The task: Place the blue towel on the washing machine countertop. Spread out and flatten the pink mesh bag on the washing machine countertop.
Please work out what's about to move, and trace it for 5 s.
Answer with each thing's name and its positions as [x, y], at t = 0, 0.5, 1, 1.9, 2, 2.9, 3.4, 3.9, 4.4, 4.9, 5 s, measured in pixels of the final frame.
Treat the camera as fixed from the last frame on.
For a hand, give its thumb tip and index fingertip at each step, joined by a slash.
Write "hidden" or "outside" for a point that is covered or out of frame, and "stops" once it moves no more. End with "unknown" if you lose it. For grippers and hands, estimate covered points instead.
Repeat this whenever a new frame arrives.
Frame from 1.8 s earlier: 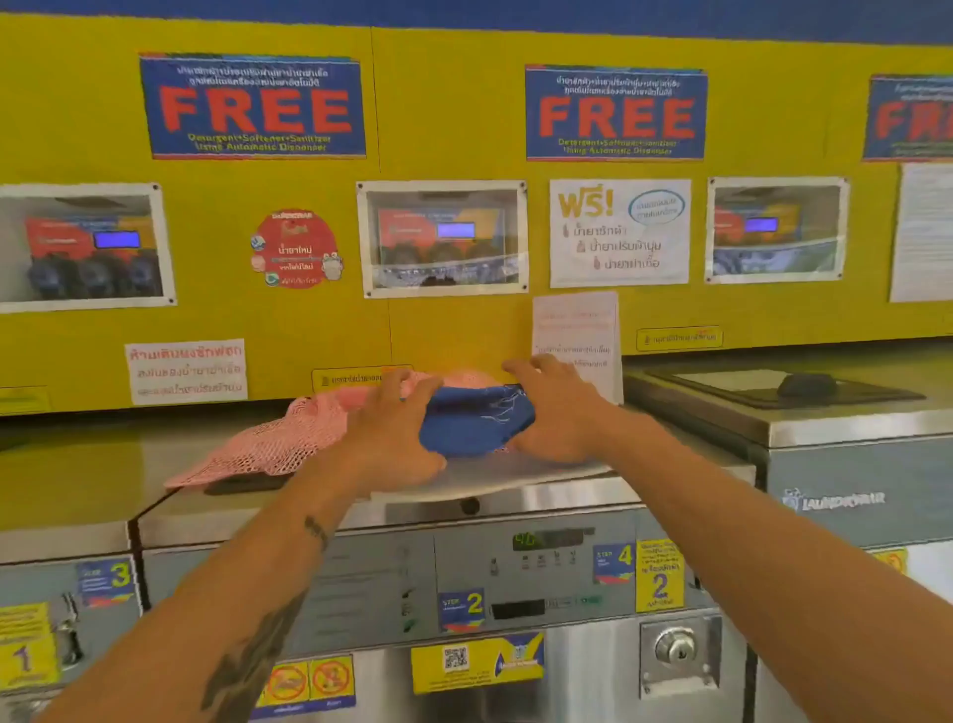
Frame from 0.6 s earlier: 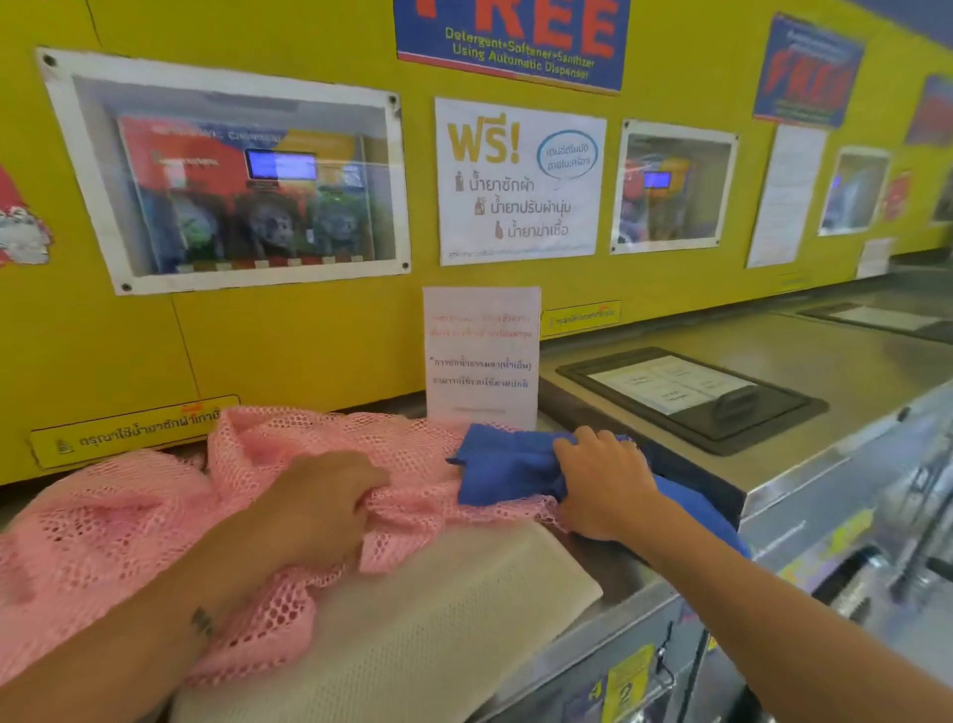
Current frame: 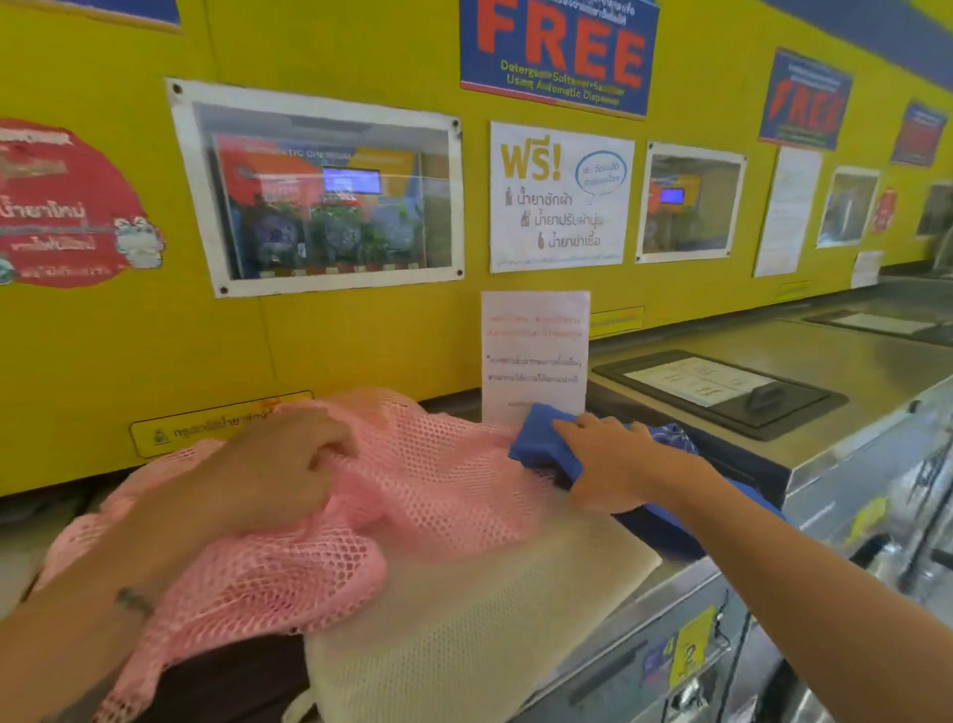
blue towel: [663, 477] [584, 502] stops
pink mesh bag: [209, 574] [73, 599] [112, 635] outside outside outside outside outside outside outside outside
pink mesh bag: [417, 477] [369, 478] [317, 473] [303, 471] stops
left hand: [334, 458]/[359, 458] [319, 508]/[344, 484] [238, 522]/[243, 501] outside outside outside outside outside outside outside outside
right hand: [569, 489]/[556, 431] [447, 510]/[442, 463] [364, 521]/[365, 514] [36, 545]/outside [1, 575]/outside [106, 691]/[2, 672] outside outside [32, 588]/outside [8, 602]/outside [41, 609]/outside

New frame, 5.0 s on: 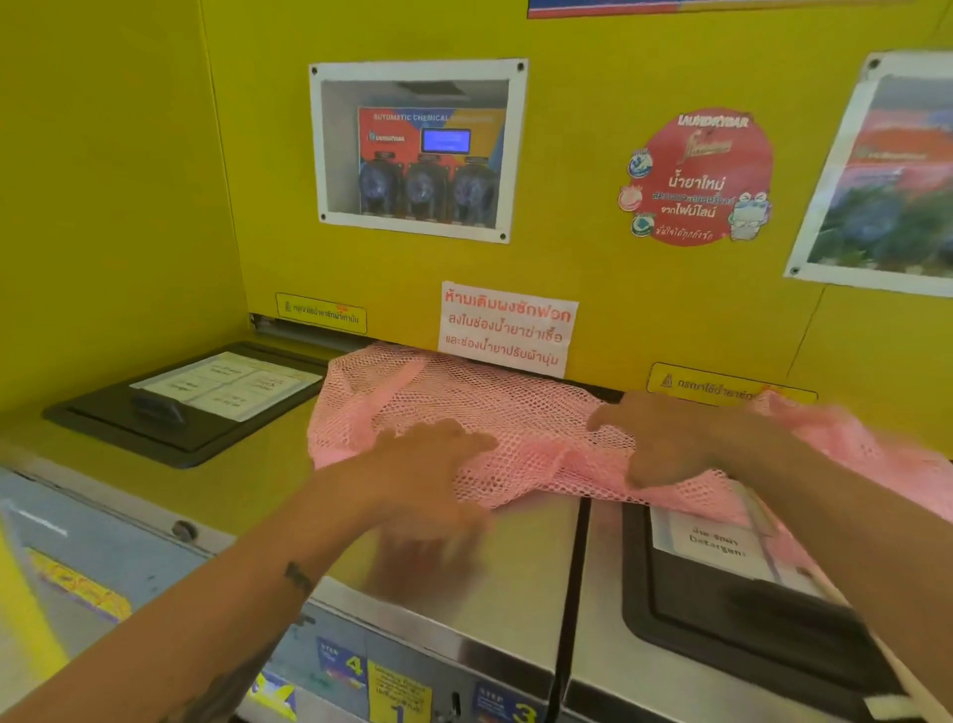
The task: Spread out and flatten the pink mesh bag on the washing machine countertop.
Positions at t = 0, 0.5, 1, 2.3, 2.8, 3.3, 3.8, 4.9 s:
pink mesh bag: [499, 432] [491, 523] [481, 526] [443, 515] [459, 514] [485, 493] stops
pink mesh bag: [849, 462] [849, 462] [849, 462] [849, 462] [849, 462] [849, 462] [887, 524] [907, 470]
left hand: [493, 514]/[496, 440] [347, 474]/[323, 491] [296, 463]/[325, 441] [343, 473]/[330, 435] [357, 446]/[348, 416] [431, 403]/[434, 380] [817, 486]/[830, 450] [680, 338]/[709, 339]
right hand: [635, 474]/[587, 430] [620, 533]/[585, 519] [562, 477]/[555, 443] [539, 436]/[568, 413] [543, 438]/[564, 405] [629, 418]/[626, 381] [934, 530]/[878, 469] outside

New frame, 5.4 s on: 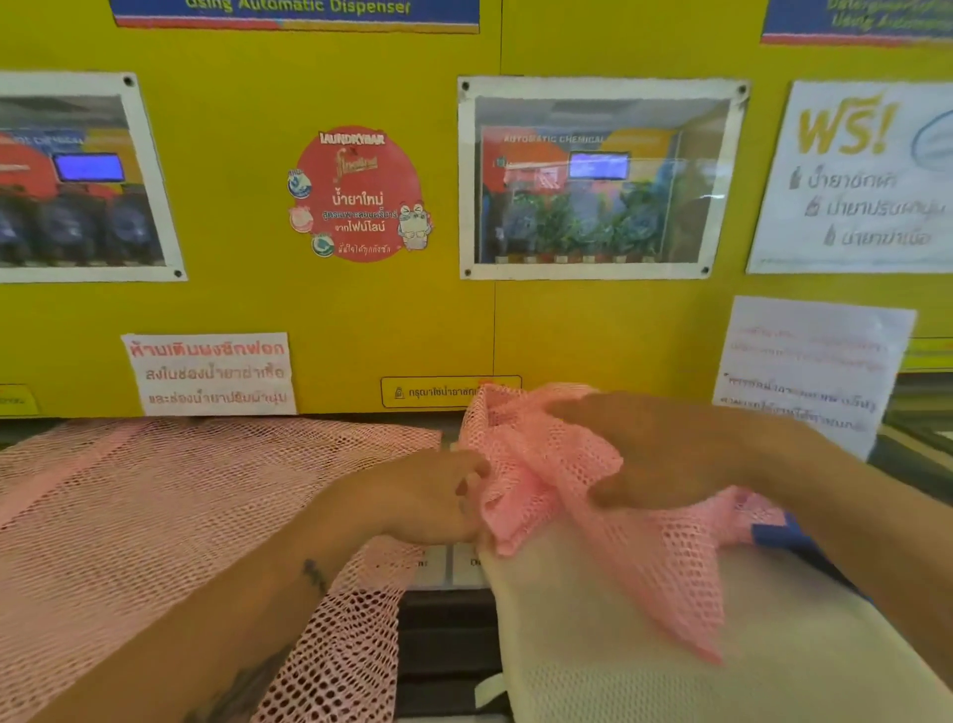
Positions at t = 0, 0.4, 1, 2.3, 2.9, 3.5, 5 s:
pink mesh bag: [596, 492] [630, 476] [573, 453] [498, 579] [515, 590] [464, 560] [77, 600]
left hand: [502, 542]/[494, 469] [559, 498]/[527, 438] [366, 358]/[363, 367] [434, 473]/[428, 463] [451, 441]/[442, 427] [375, 369]/[387, 404] [44, 513]/[30, 488]
right hand: [587, 498]/[541, 399] [611, 406]/[578, 406] [620, 419]/[599, 405] [517, 426]/[503, 435] [510, 481]/[496, 484] [512, 452]/[508, 426] [252, 473]/[248, 431]

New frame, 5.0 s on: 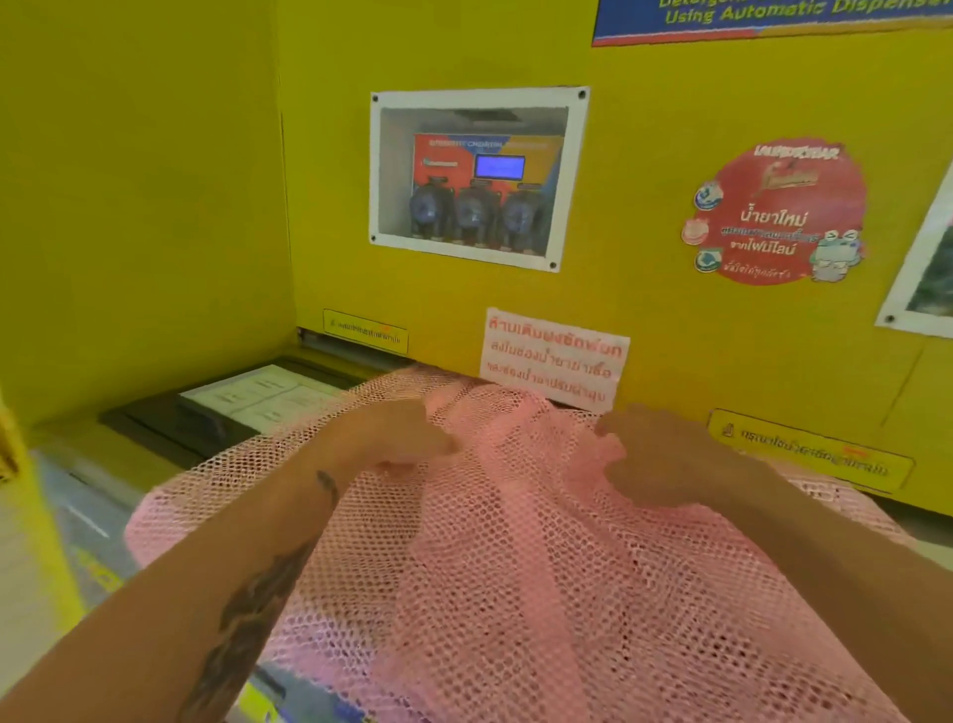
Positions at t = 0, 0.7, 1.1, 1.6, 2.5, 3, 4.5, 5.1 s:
pink mesh bag: [573, 552] [516, 509] [518, 518] [514, 521] [543, 518] [567, 570] [540, 562] [537, 568]
left hand: [463, 445]/[435, 417] [322, 362]/[319, 376] [394, 347]/[405, 356] [431, 393]/[430, 395] [498, 588]/[501, 563] [431, 585]/[438, 598] [595, 443]/[614, 447] [572, 448]/[610, 449]
right hand: [610, 469]/[596, 424] [612, 464]/[610, 419] [624, 495]/[620, 430] [614, 480]/[593, 426] [699, 652]/[673, 604] outside [690, 520]/[678, 523] [689, 520]/[666, 522]

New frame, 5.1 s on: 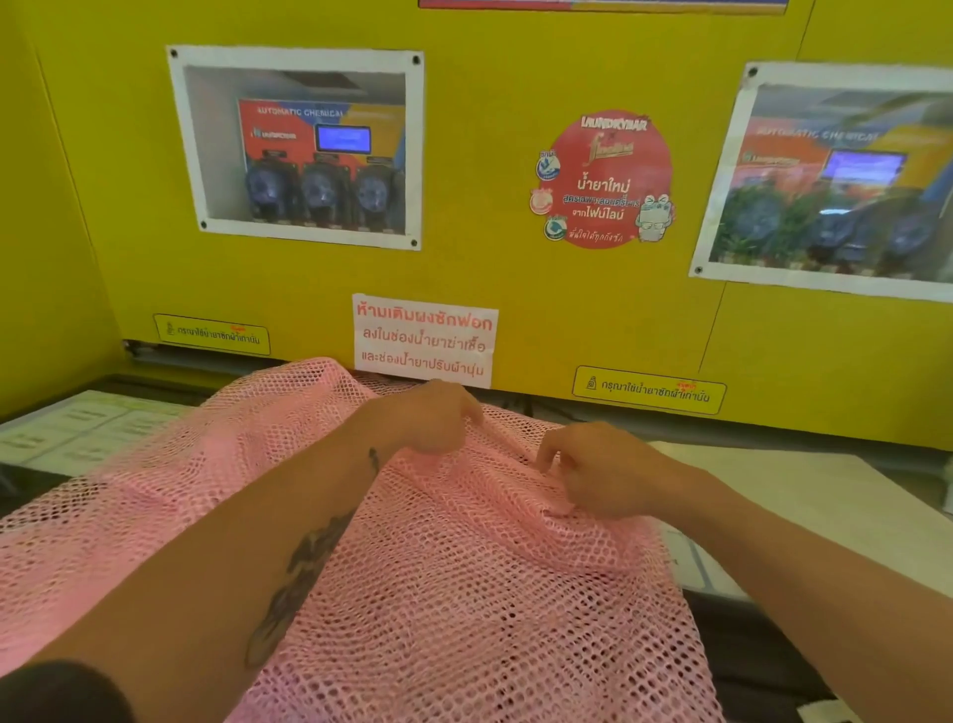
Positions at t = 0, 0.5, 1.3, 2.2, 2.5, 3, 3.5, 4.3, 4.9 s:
pink mesh bag: hidden hidden hidden hidden hidden hidden hidden [472, 622] outside
pink mesh bag: [432, 552] [445, 535] [429, 537] [317, 572] [324, 574] [331, 553] [337, 566] [364, 566] [410, 558]
left hand: [454, 426]/[491, 420] [477, 393]/[487, 396] [455, 434]/[447, 398] outside outside [229, 463]/[225, 439] [238, 447]/[239, 418] [597, 655]/[600, 563] [510, 682]/[491, 545]
right hand: [562, 473]/[544, 478] [587, 422]/[572, 418] [546, 435]/[549, 432] [231, 533]/[197, 517] [222, 501]/[186, 505] [276, 485]/[289, 448] [447, 452]/[431, 425] [606, 491]/[568, 486] [615, 461]/[561, 424]

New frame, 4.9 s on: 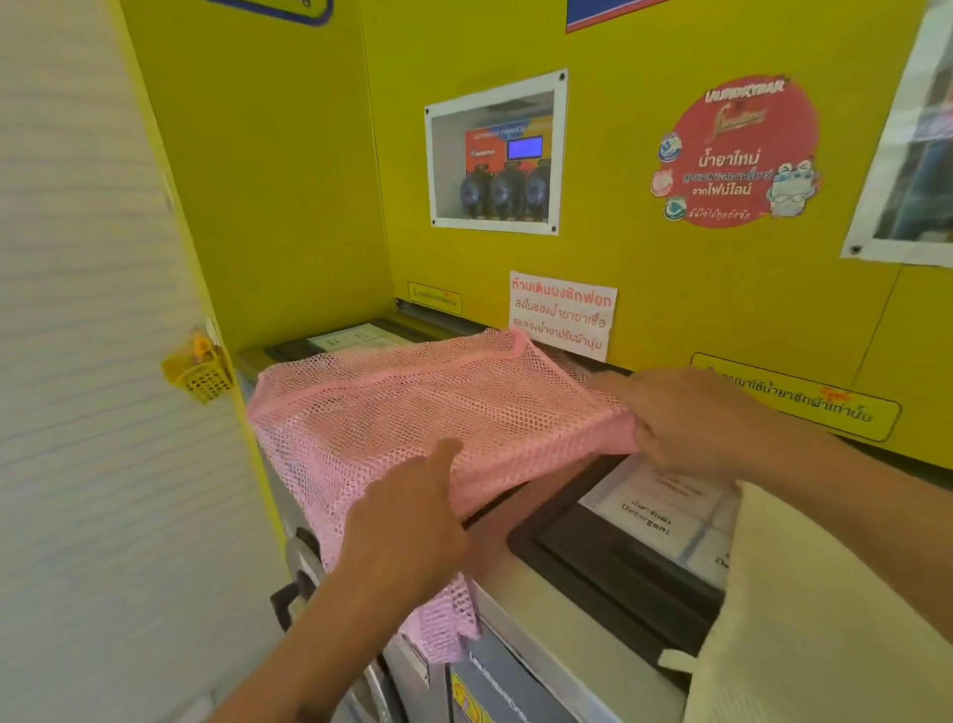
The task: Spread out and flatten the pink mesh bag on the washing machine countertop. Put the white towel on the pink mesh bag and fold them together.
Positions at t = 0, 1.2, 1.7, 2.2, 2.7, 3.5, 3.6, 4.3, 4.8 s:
pink mesh bag: [424, 440] [260, 292] [323, 349] [514, 396] stops
pink mesh bag: [424, 420] [407, 390] [411, 418] [418, 388] stops
white towel: [819, 626] [819, 626] [819, 626] [819, 626] [819, 626] [697, 569] [696, 570] [477, 417] [381, 377]
left hand: [444, 503]/[463, 425] [301, 327]/[319, 314] [377, 364]/[388, 356] [435, 338]/[449, 326] [804, 565]/[784, 500] [587, 478]/[558, 425] [560, 487]/[508, 444] [341, 342]/[360, 320] [333, 359]/[333, 343]
right hand: [627, 422]/[583, 377] [493, 306]/[487, 299] [481, 355]/[476, 356] [566, 360]/[556, 332] [933, 501]/[892, 458] [839, 516]/[805, 456] [834, 513]/[796, 454] [626, 333]/[586, 307] [456, 352]/[449, 336]

